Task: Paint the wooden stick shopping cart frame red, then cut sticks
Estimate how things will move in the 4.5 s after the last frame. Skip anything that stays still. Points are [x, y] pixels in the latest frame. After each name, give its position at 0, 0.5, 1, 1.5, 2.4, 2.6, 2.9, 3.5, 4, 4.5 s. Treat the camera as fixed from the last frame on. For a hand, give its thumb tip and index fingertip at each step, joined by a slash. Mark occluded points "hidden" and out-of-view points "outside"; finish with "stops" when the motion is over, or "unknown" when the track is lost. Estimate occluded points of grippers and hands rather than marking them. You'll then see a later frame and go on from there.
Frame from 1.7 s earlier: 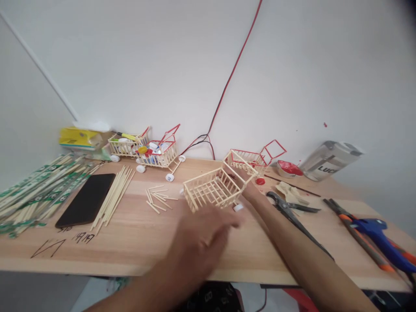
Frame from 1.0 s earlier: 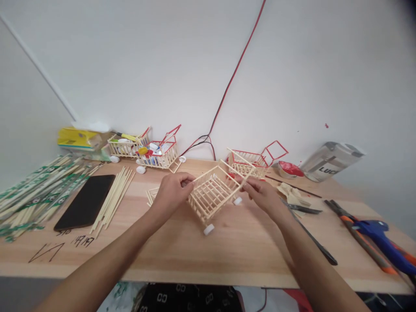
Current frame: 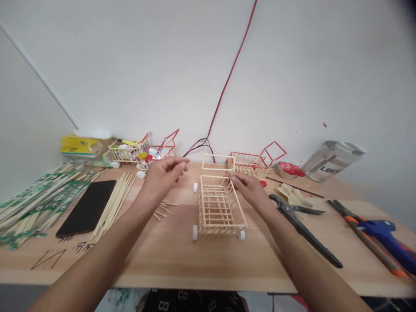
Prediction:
left hand: [188, 164]/[190, 161] [209, 154]/[208, 152] [208, 156]/[208, 156] [207, 156]/[207, 156] [195, 154]/[199, 150] [194, 154]/[197, 153] [195, 155]/[197, 157] [191, 171]/[192, 166] stops
right hand: [230, 176]/[227, 182] [231, 177]/[224, 178] [231, 177]/[225, 180] [230, 177]/[226, 181] [232, 178]/[227, 177] [238, 177]/[232, 175] [244, 175]/[240, 183] [240, 183]/[235, 178] [248, 184]/[243, 179] [254, 179]/[247, 174]

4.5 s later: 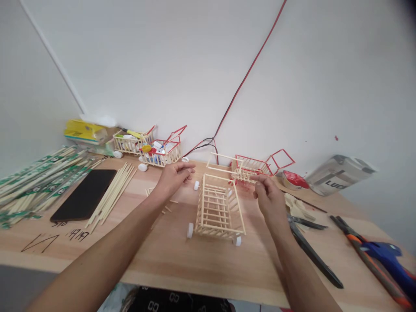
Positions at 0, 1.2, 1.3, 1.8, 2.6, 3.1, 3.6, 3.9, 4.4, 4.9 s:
left hand: [194, 170]/[196, 165] [199, 171]/[201, 166] [199, 171]/[202, 166] [200, 172]/[204, 167] [204, 175]/[206, 172] [203, 176]/[206, 172] [203, 176]/[206, 172] [203, 175]/[206, 171] [198, 164]/[200, 161] [210, 154]/[211, 149]
right hand: [258, 184]/[251, 178] [259, 189]/[253, 182] [259, 189]/[251, 183] [248, 186]/[245, 180] [248, 187]/[244, 184] [249, 191]/[244, 182] [252, 182]/[246, 180] [253, 180]/[246, 186] [255, 170]/[250, 173] [246, 161]/[239, 158]

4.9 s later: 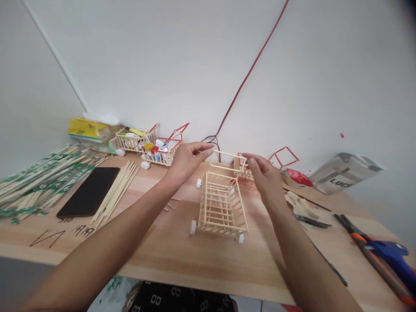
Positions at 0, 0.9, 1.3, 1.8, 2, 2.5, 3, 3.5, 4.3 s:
left hand: [213, 151]/[214, 147] [216, 150]/[219, 153] [216, 151]/[218, 154] [215, 151]/[217, 154] [216, 151]/[218, 154] [215, 152]/[218, 151] [212, 163]/[212, 165] [211, 165]/[210, 166] [217, 149]/[216, 159]
right hand: [250, 159]/[243, 156] [245, 169]/[239, 171] [242, 170]/[238, 172] [241, 170]/[238, 173] [241, 171]/[239, 175] [245, 168]/[239, 177] [241, 170]/[235, 170] stops

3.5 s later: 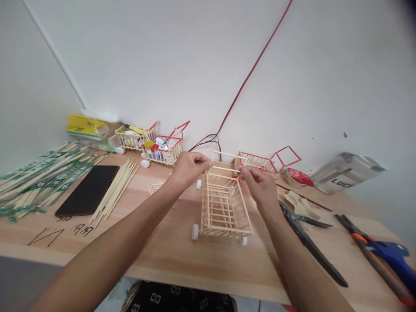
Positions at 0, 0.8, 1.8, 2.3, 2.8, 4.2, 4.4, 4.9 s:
unpainted wooden stick shopping cart with white wheels: [223, 205] [222, 205] [224, 206] [225, 206] [225, 206] [225, 206] [225, 206] [220, 188]
left hand: [212, 164]/[211, 165] [219, 148]/[217, 158] [215, 164]/[212, 168] [215, 165]/[214, 165] [215, 169]/[214, 170] [218, 172]/[214, 172] [216, 172]/[213, 174] [206, 163]/[208, 163]
right hand: [242, 169]/[237, 172] [243, 169]/[237, 172] [244, 169]/[238, 173] [248, 167]/[243, 181] [245, 169]/[239, 172] [236, 178]/[235, 172] [238, 179]/[236, 183] [237, 173]/[233, 165]

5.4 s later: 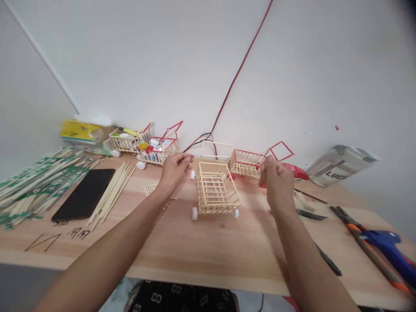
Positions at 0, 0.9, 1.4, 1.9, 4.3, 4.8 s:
thin dark paintbrush: [300, 192] [297, 188] [310, 182] [326, 172] hidden [327, 168]
right hand: [274, 157]/[264, 168] [306, 191]/[303, 194] [315, 187]/[316, 189] [339, 177]/[326, 172] unknown

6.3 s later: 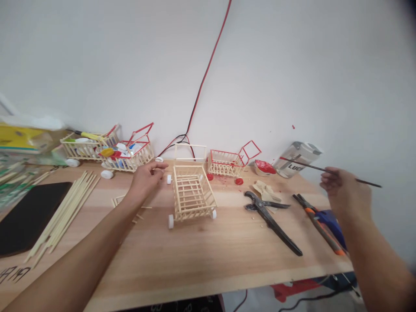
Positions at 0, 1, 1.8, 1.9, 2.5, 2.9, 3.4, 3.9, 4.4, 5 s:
thin dark paintbrush: [328, 171] [247, 146] [225, 129] [224, 129] [228, 130] [241, 129] [251, 129] [252, 128] [229, 129] [223, 131]
left hand: [164, 172]/[167, 166] [165, 175]/[173, 170] stops
right hand: [334, 173]/[328, 172] [256, 138]/[238, 145] [233, 116]/[219, 129] [231, 117]/[217, 130] [235, 117]/[223, 130] [248, 118]/[234, 130] [257, 118]/[244, 130] [258, 118]/[245, 129] [235, 118]/[222, 130] [229, 121]/[217, 132]

